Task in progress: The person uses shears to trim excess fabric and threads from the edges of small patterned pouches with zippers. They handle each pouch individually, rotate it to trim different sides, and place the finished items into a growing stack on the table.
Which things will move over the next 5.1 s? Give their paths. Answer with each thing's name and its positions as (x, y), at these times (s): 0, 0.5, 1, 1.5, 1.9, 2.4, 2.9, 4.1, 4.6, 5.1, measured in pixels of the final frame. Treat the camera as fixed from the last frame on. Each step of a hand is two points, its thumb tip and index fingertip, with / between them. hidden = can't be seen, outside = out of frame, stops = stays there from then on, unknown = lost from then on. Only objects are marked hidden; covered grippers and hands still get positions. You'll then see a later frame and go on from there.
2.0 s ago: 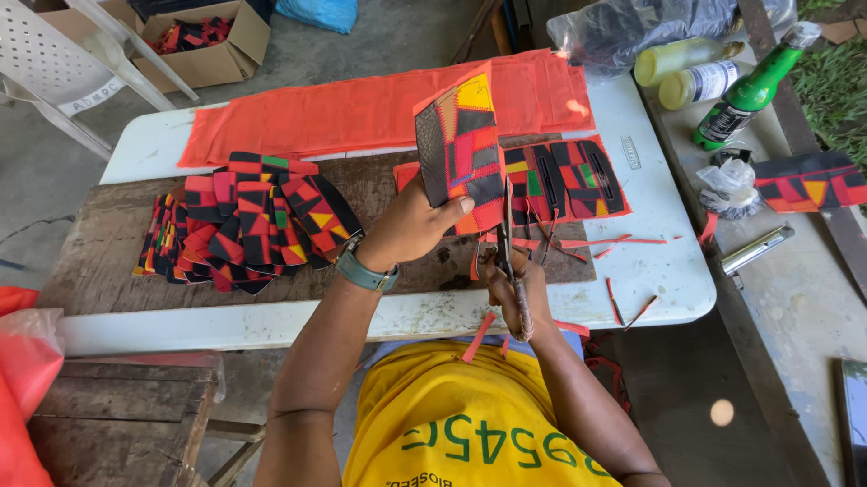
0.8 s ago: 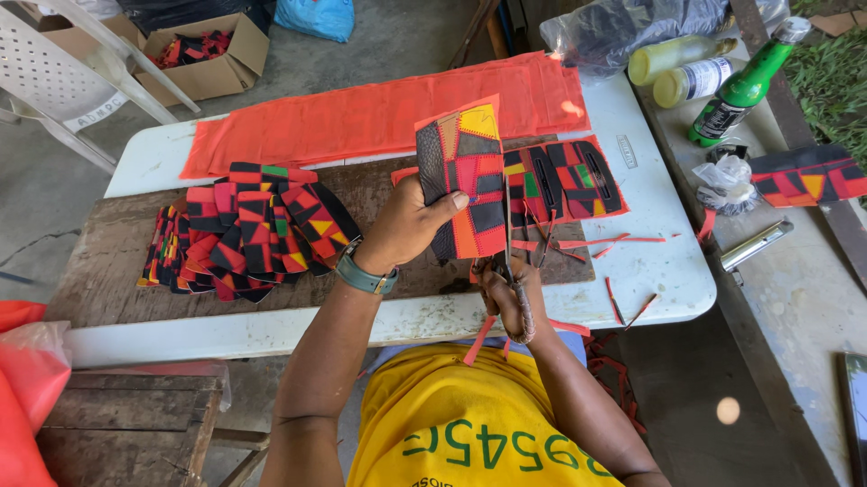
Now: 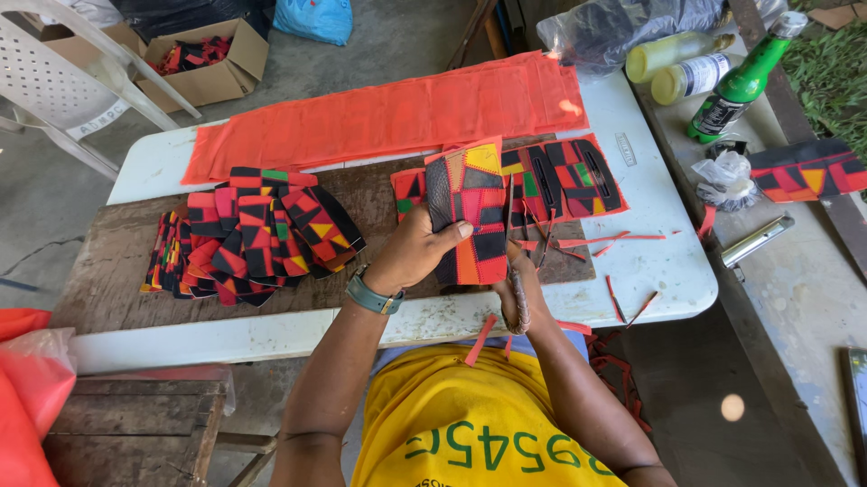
large metal shears: (511, 249) (514, 253) (519, 249) (521, 249) (524, 245) (609, 207) (569, 212) (523, 236) stops
patchwork pouch with yellow corner: (467, 214) (473, 228) (480, 246) (478, 256) (474, 254) (503, 229) (458, 186) (453, 189) (456, 170) (463, 198)
left hand: (470, 228)/(476, 209) (471, 203)/(471, 186) (480, 220)/(482, 204) (485, 229)/(489, 214) (488, 224)/(494, 199) (500, 257)/(516, 219) (490, 192)/(491, 169) (493, 195)/(509, 193) (493, 189)/(493, 174) (497, 211)/(499, 208)
right hand: (483, 266)/(482, 251) (487, 269)/(473, 258) (491, 253)/(479, 246) (490, 260)/(482, 248) (501, 263)/(492, 275) (559, 233)/(573, 242) (543, 242)/(520, 245) (498, 248)/(496, 251) (501, 254)/(490, 261) (507, 254)/(506, 249)

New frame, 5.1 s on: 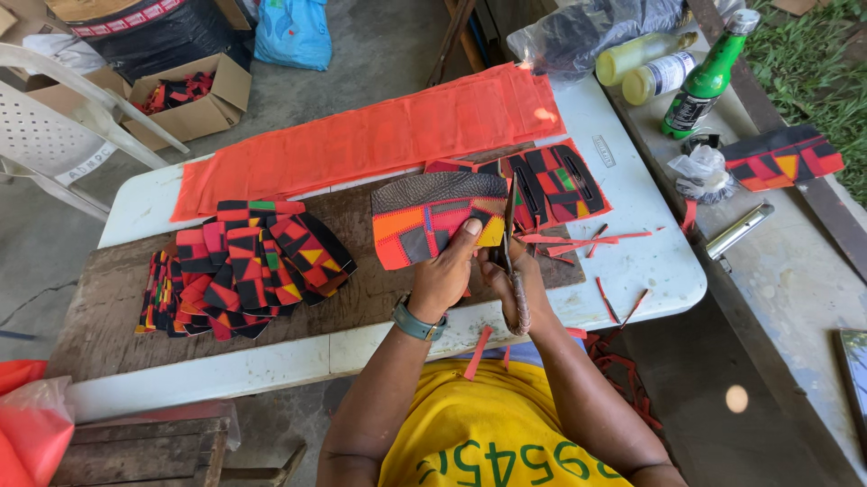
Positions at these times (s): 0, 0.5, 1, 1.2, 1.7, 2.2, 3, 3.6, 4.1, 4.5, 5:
large metal shears: (508, 246) (509, 249) (515, 248) (539, 243) (552, 241) (554, 238) (550, 239) (526, 233) (538, 227) (556, 232) (544, 220)
patchwork pouch with yellow corner: (439, 216) (441, 217) (433, 217) (434, 222) (340, 231) (299, 247) (309, 251) (278, 241) (257, 236) (255, 242) (256, 247)
pile of patchwork pouches: (244, 268) (244, 268) (244, 268) (244, 268) (244, 268) (244, 268) (224, 275) (214, 273) (201, 263) (201, 269) (198, 271)
left hand: (473, 226)/(475, 223) (473, 225)/(476, 220) (473, 224)/(467, 207) (474, 241)/(466, 220) (365, 242)/(370, 228) (321, 255)/(326, 252) (365, 278)/(335, 247) (322, 271)/(298, 247) (293, 272)/(268, 246) (305, 288)/(272, 259) (354, 307)/(330, 281)
right hand: (488, 267)/(487, 262) (488, 261)/(487, 275) (488, 264)/(493, 287) (516, 253)/(513, 269) (532, 251)/(526, 267) (531, 251)/(527, 264) (531, 254)/(525, 263) (503, 238)/(502, 252) (513, 234)/(508, 245) (530, 235)/(524, 249) (517, 226)/(517, 240)

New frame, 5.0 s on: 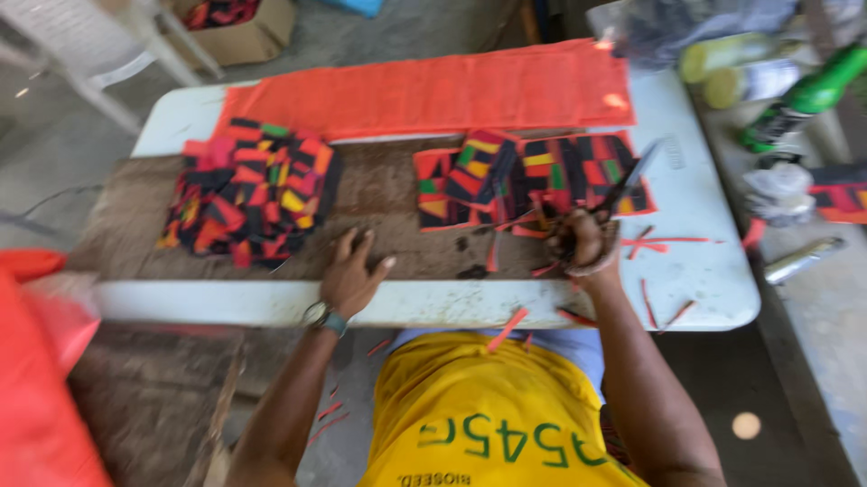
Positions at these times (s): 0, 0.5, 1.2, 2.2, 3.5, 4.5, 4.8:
large metal shears: (606, 210) (624, 214) (420, 179) (437, 171) (435, 172) (449, 171) (546, 183)
patchwork pouch with yellow corner: (310, 183) (310, 183) (310, 183) (279, 135) (318, 187) stops
patchwork zipper pouch with green patch: (481, 169) (481, 169) (481, 169) (481, 169) (481, 169) (481, 169) (517, 105)
pile of patchwork pouches: (251, 192) (251, 192) (266, 206) (229, 172) (219, 192) (274, 189) (274, 189)
brown wooden board: (368, 210) (368, 210) (368, 210) (368, 210) (343, 198) (445, 185) (445, 185)
left hand: (390, 264)/(368, 233) (337, 242)/(303, 217) (153, 200)/(133, 221) (308, 196)/(317, 167) (139, 148)/(104, 153) (392, 143)/(371, 125) (514, 149)/(488, 128)
right hand: (575, 211)/(571, 226) (591, 218)/(586, 231) (392, 189)/(395, 189) (414, 184)/(413, 187) (409, 184)/(410, 189) (413, 200)/(421, 203) (501, 215)/(505, 228)

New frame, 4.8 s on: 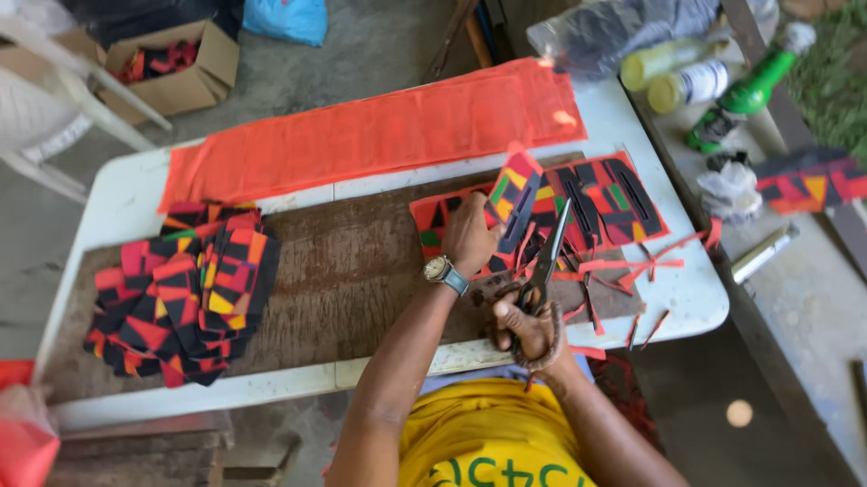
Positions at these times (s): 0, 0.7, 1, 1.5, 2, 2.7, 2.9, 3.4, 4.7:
large metal shears: (540, 275) (613, 302) (551, 337) (555, 341) (552, 343) (549, 341) (550, 341) (553, 344) (563, 351)
patchwork zipper pouch with green patch: (512, 198) (491, 212) (497, 217) (490, 214) (489, 218) (488, 224) (490, 224) (490, 228) (502, 260)
left hand: (510, 230)/(486, 209) (518, 267)/(520, 234) (522, 275)/(525, 244) (520, 280)/(525, 251) (518, 283)/(527, 258) (515, 283)/(521, 252) (516, 285)/(523, 254) (515, 288)/(521, 258) (523, 287)/(527, 265)
right hand: (497, 306)/(502, 315) (584, 324)/(566, 310) (528, 359)/(523, 330) (532, 356)/(529, 333) (531, 364)/(521, 342) (526, 355)/(528, 343) (527, 356)/(527, 343) (529, 352)/(527, 350) (539, 358)/(534, 354)

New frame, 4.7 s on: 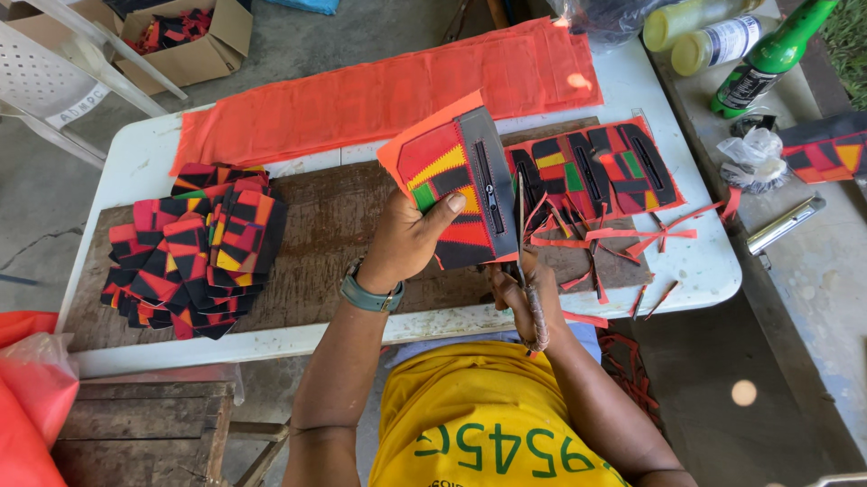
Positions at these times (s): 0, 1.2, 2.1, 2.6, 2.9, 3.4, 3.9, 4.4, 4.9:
large metal shears: (520, 264) (525, 260) (527, 236) (593, 191) (521, 252) (512, 242) (522, 234) (533, 235) (534, 238)
patchwork zipper pouch with green patch: (455, 184) (472, 215) (467, 240) (482, 215) (434, 172) (438, 177) (449, 196) (456, 213) (446, 202)
left hand: (462, 199)/(466, 176) (475, 218)/(482, 199) (476, 249)/(488, 220) (502, 223)/(513, 196) (470, 186)/(466, 162) (477, 190)/(478, 169) (488, 210)/(492, 197) (496, 228)/(500, 217) (483, 222)/(483, 205)
right hand: (496, 273)/(492, 272) (508, 271)/(492, 263) (503, 249)/(495, 261) (531, 226)/(531, 215) (500, 276)/(485, 253) (491, 260)/(490, 257) (497, 256)/(496, 257) (509, 254)/(501, 247) (511, 259)/(509, 278)

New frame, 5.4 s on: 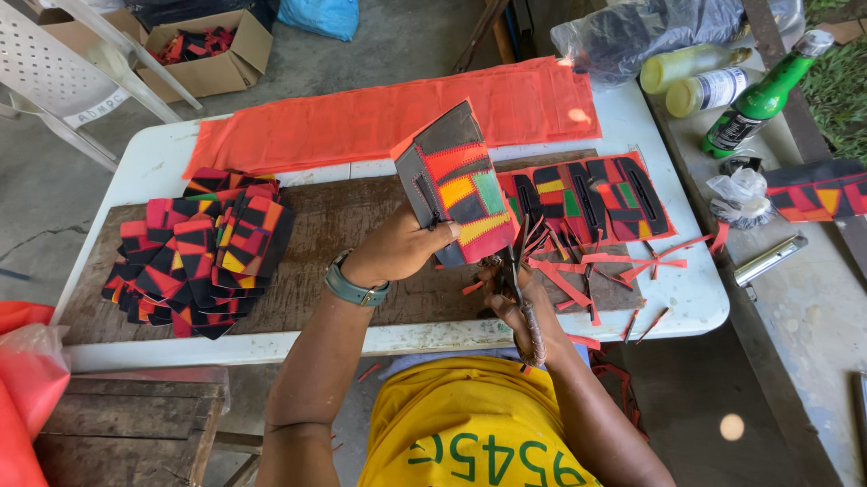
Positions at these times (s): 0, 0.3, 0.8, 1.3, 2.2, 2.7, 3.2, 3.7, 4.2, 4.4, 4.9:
patchwork zipper pouch with green patch: (457, 183) (457, 189) (463, 182) (472, 192) (465, 194) (464, 201) (472, 225) (474, 239) (477, 248) (486, 260) (476, 270)
left hand: (456, 229)/(467, 210) (461, 234)/(470, 206) (460, 222)/(476, 194) (472, 219)/(478, 200) (462, 220)/(470, 201) (465, 226)/(470, 204) (471, 246)/(477, 226) (476, 260)/(483, 233) (476, 238)/(480, 221) (481, 252)/(484, 234) (474, 252)/(481, 229)
right hand: (493, 302)/(488, 278) (496, 296)/(492, 292) (496, 292)/(492, 294) (496, 297)/(493, 292) (486, 295)/(482, 292) (490, 288)/(482, 290) (490, 291)/(486, 284) (487, 287)/(494, 266) (490, 284)/(480, 281) (486, 288)/(482, 270) (498, 285)/(488, 289)

